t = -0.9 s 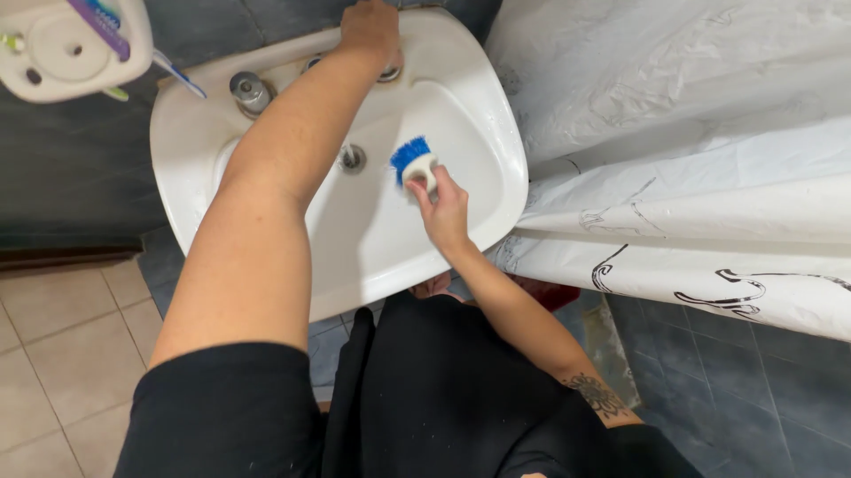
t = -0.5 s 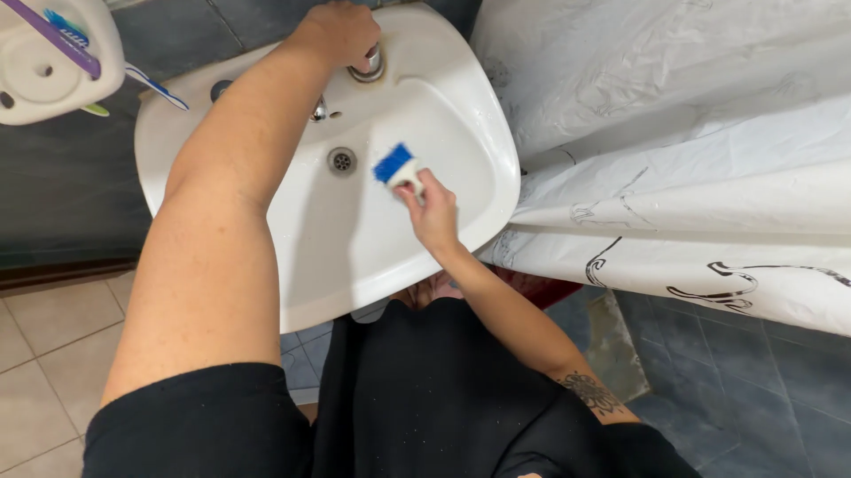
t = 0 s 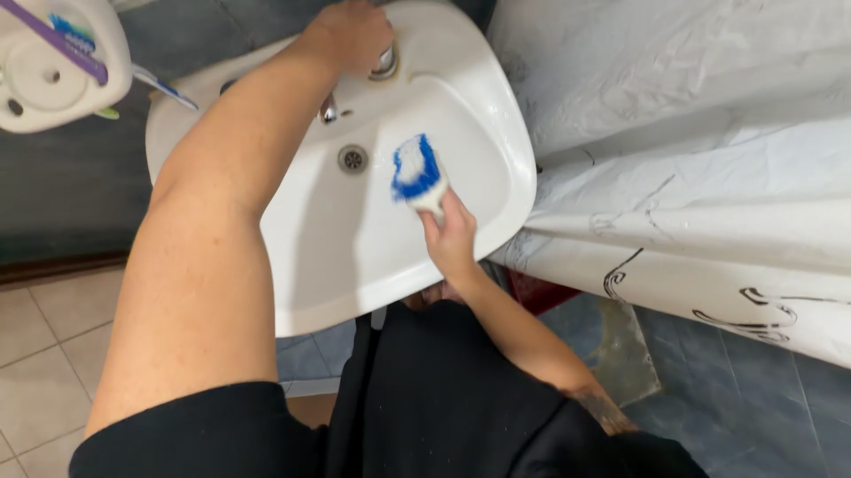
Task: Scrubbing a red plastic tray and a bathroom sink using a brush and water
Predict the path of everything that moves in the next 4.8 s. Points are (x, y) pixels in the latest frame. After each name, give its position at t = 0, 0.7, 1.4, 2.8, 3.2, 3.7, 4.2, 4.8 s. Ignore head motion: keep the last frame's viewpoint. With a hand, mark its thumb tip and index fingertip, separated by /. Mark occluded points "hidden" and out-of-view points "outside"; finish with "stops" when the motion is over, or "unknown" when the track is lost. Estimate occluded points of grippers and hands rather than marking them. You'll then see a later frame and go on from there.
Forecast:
blue and white scrub brush: (419, 174) (440, 193) (558, 336) (546, 283) (545, 286) (546, 295) (570, 308) (586, 306)
red plastic tray: (539, 292) (539, 292) (539, 292) (542, 254) (564, 273) (588, 290) (615, 304) (631, 313)
pale green litter scoop: hidden hidden (720, 328) (553, 253) (581, 270) (609, 299) (628, 317) (634, 304)
cream plastic pitcher: hidden hidden (540, 454) (540, 454) (540, 454) (540, 454) (533, 452) (501, 457)
chrome tap knob: (382, 58) (401, 50) hidden hidden hidden hidden hidden hidden
left hand: (371, 48)/(367, 38) (331, 52)/(324, 8) unknown
right hand: (423, 197)/(434, 178) (439, 221)/(453, 209) (572, 364)/(569, 326) (540, 291)/(543, 296) (529, 303)/(540, 299) (543, 465)/(533, 456) (531, 456)/(521, 444) (486, 469)/(480, 469)

